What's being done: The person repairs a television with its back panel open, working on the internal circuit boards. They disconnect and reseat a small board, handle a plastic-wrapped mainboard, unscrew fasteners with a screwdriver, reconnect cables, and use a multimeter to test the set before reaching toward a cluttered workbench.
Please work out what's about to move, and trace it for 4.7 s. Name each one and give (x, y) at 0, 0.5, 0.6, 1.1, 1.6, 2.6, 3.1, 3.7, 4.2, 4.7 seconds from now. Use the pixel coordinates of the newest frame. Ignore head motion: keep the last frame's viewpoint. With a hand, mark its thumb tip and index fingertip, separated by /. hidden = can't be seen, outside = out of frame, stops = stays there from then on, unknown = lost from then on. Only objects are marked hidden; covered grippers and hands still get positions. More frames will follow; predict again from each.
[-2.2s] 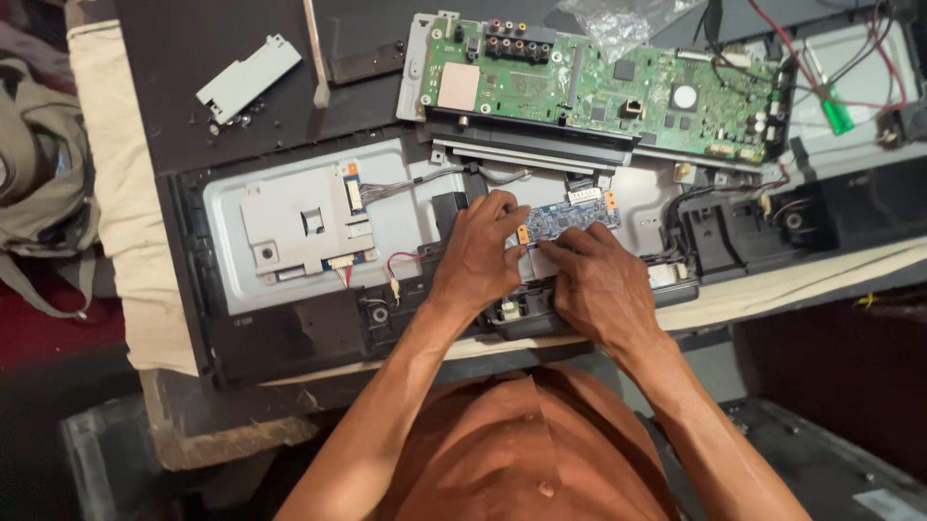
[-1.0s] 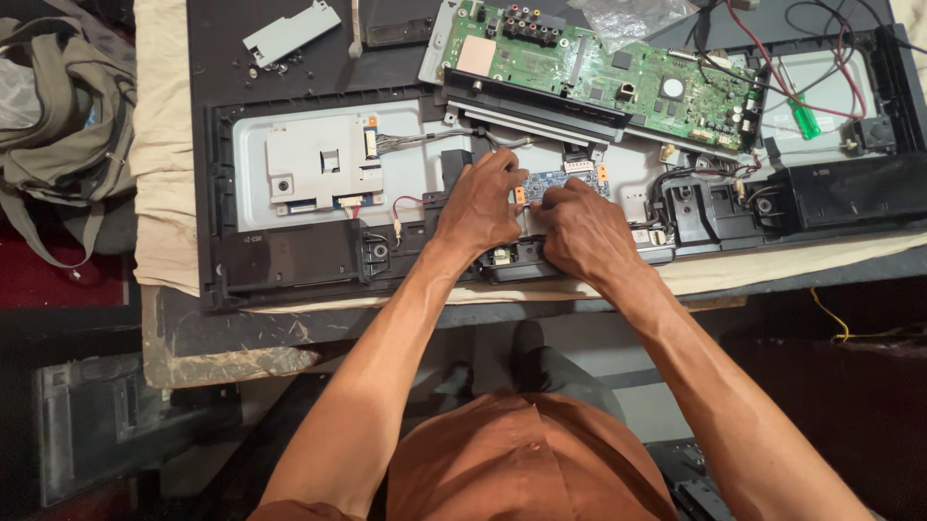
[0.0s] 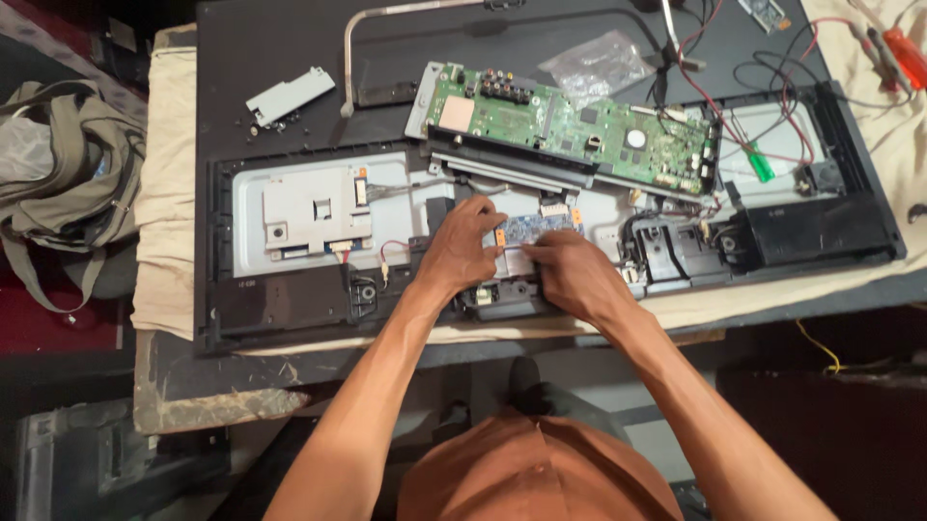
small gray metal cover plate: (290, 95) (290, 95) (290, 95) (290, 95) (290, 95) (290, 95) (306, 87) (300, 70) (269, 42) (438, 168)
left hand: (498, 254)/(505, 220) (491, 260)/(494, 224) (490, 261)/(493, 225) (487, 267)/(491, 229) (493, 272)/(496, 236) (324, 136)/(288, 71) (311, 121)/(294, 65) (312, 103)/(296, 61) (281, 83)/(263, 41) (418, 220)/(420, 176)
right hand: (548, 262)/(528, 245) (580, 253)/(589, 224) (577, 254)/(584, 230) (577, 258)/(580, 242) (583, 262)/(584, 247) (634, 268)/(637, 251) (666, 312)/(675, 295) (649, 329)/(653, 313) (642, 323)/(649, 305) (624, 276)/(635, 254)

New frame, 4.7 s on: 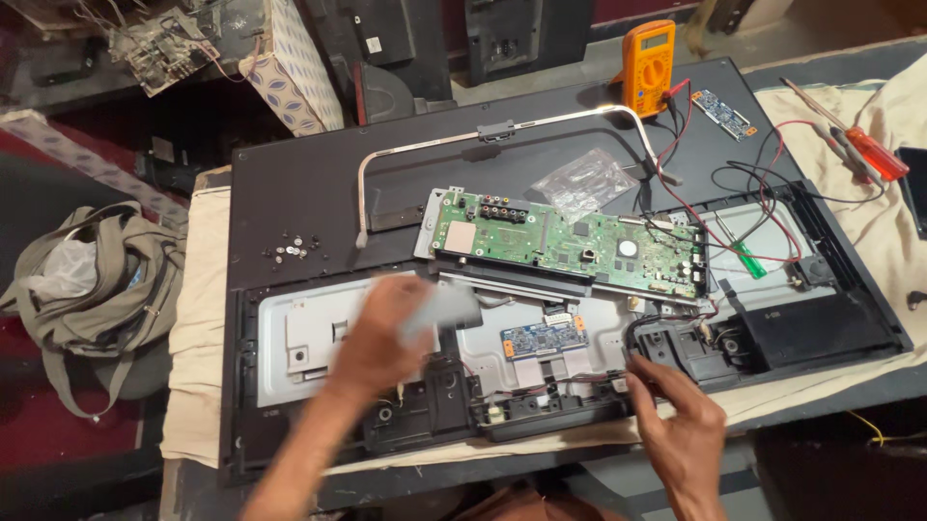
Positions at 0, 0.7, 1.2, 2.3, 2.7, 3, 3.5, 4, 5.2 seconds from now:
small gray metal cover plate: (439, 308) (557, 345) (559, 345) (543, 343) stops
left hand: (425, 336)/(424, 296) (534, 374)/(527, 303) (546, 375)/(533, 308) (515, 383)/(484, 313) (515, 383)/(487, 318) (512, 385)/(486, 321) (508, 386)/(486, 326) (508, 388)/(487, 329) (513, 387)/(506, 342)
right hand: (632, 381)/(639, 358) (575, 362)/(579, 322) (588, 348)/(587, 324) (587, 344)/(588, 327) (586, 348)/(591, 322) (588, 362)/(593, 340) (587, 369)/(589, 337) (588, 372)/(588, 334) (748, 282)/(759, 265)

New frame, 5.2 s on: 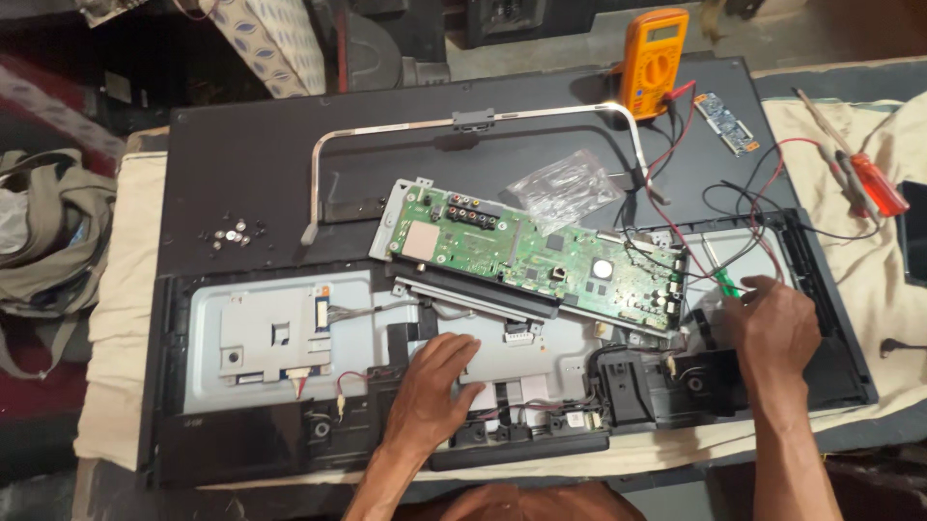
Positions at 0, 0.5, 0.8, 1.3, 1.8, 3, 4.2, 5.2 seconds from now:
green-handled screwdriver: (724, 279) (755, 286) (764, 316) (581, 353) (572, 349) stops
left hand: (477, 390)/(474, 343) (480, 386)/(474, 331) (478, 385)/(469, 328) (479, 384)/(470, 324) (482, 383)/(470, 322) (480, 383)/(464, 309) (482, 385)/(468, 314) (484, 385)/(469, 315)
right hand: (731, 298)/(744, 282) (769, 303)/(774, 292) (787, 338)/(797, 329) (592, 350)/(601, 332) (581, 347)/(589, 328) (566, 339)/(571, 316) (575, 338)/(585, 325) (573, 342)/(581, 315)

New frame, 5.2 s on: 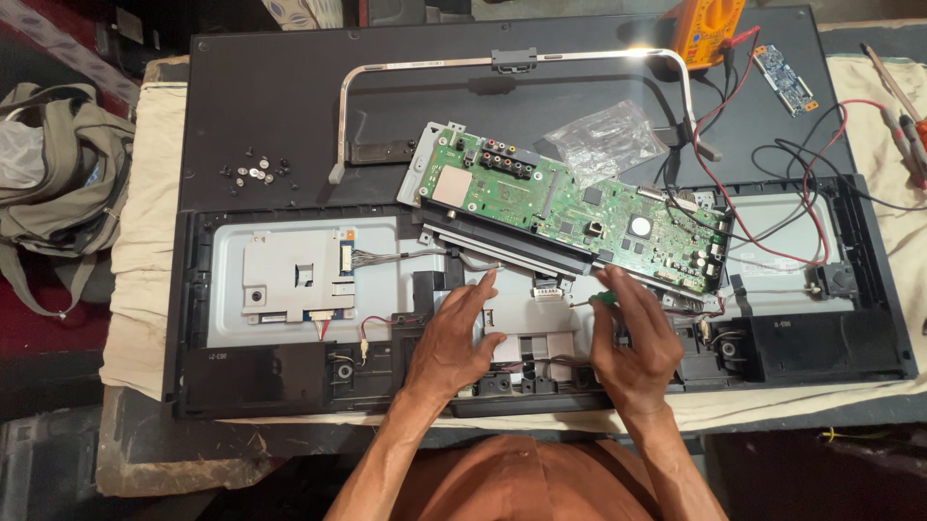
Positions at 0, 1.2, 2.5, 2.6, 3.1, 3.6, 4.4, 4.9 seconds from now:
small gray metal cover plate: (530, 314) (529, 315) (243, 104) (252, 92) (305, 87) stops
green-handled screwdriver: (601, 298) (618, 299) (667, 313) (670, 312) (663, 334) (624, 327) (601, 318) hidden
left hand: (502, 341)/(492, 269) (500, 341)/(490, 275) (254, 162)/(190, 127) (257, 136)/(200, 103) (303, 120)/(267, 79) (204, 158)/(169, 114) (366, 315)/(364, 286) (534, 344)/(555, 320)
right hand: (599, 299)/(611, 271) (618, 295)/(630, 273) (673, 309)/(694, 290) (674, 309)/(696, 288) (673, 325)/(690, 301) (611, 326)/(611, 308) (598, 317)/(598, 317) (585, 302)/(586, 300)

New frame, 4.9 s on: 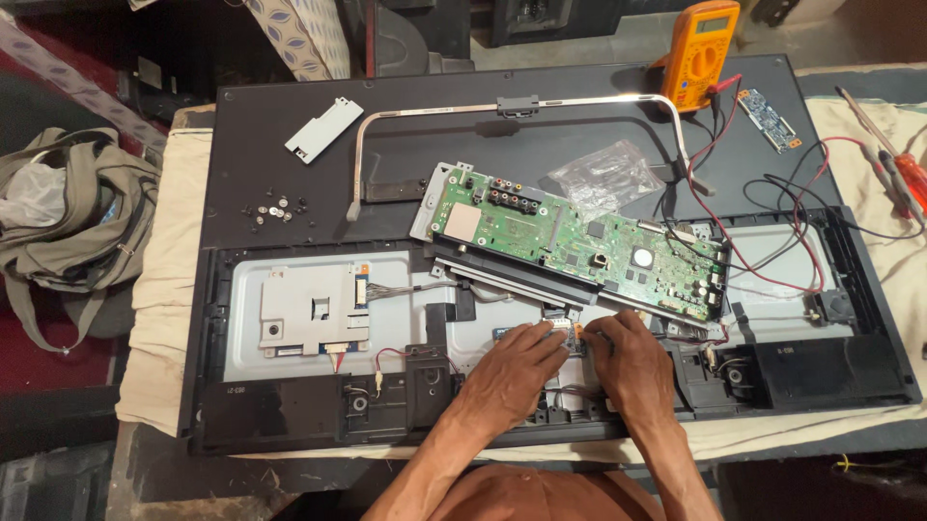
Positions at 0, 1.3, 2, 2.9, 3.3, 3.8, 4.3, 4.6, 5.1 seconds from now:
green-handled screwdriver: hidden hidden (653, 334) (619, 340) (614, 339) (607, 338) (609, 334) (604, 331) (607, 319)
left hand: (542, 376)/(562, 352) (542, 339)/(536, 335) (550, 346)/(550, 333) (558, 369)/(568, 349) (559, 368)/(568, 350) (560, 367)/(569, 348) (561, 366)/(569, 348) (564, 361)/(572, 344) (569, 355)/(575, 340)
right hand: (589, 333)/(591, 332) (578, 340)/(577, 330) (644, 339)/(658, 311) (610, 337)/(630, 328) (604, 336)/(619, 325) (598, 337)/(607, 309) (598, 333)/(608, 301) (595, 330)/(606, 299) (597, 322)/(607, 286)

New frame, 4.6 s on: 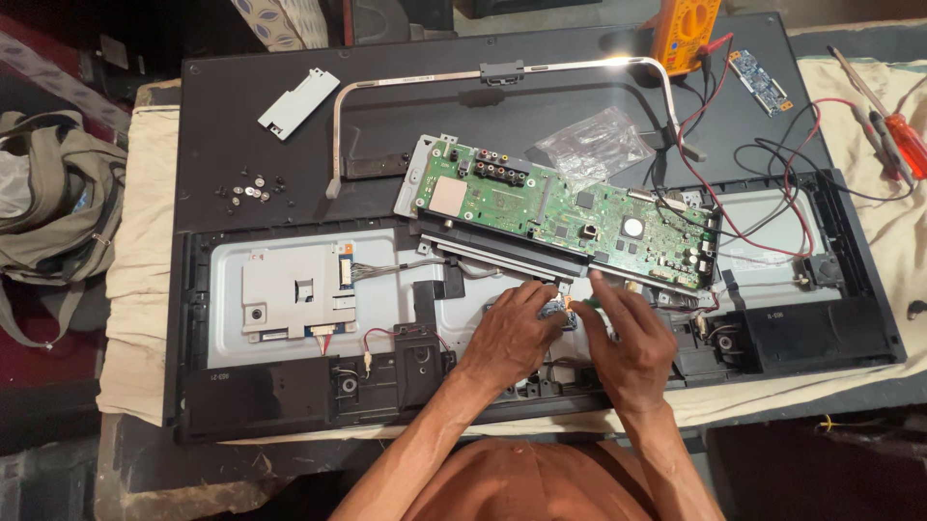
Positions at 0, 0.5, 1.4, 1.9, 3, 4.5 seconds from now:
green-handled screwdriver: (592, 302) (596, 291) (598, 291) (595, 291) (638, 296) (607, 315)
left hand: (554, 335)/(561, 317) (558, 328)/(565, 313) (561, 324)/(567, 311) (561, 324)/(570, 309) (466, 270)/(477, 249) (485, 314)/(487, 311)
right hand: (584, 302)/(594, 271) (586, 294)/(595, 258) (591, 287)/(600, 253) (591, 288)/(599, 251) (622, 306)/(641, 284) (598, 313)/(613, 284)

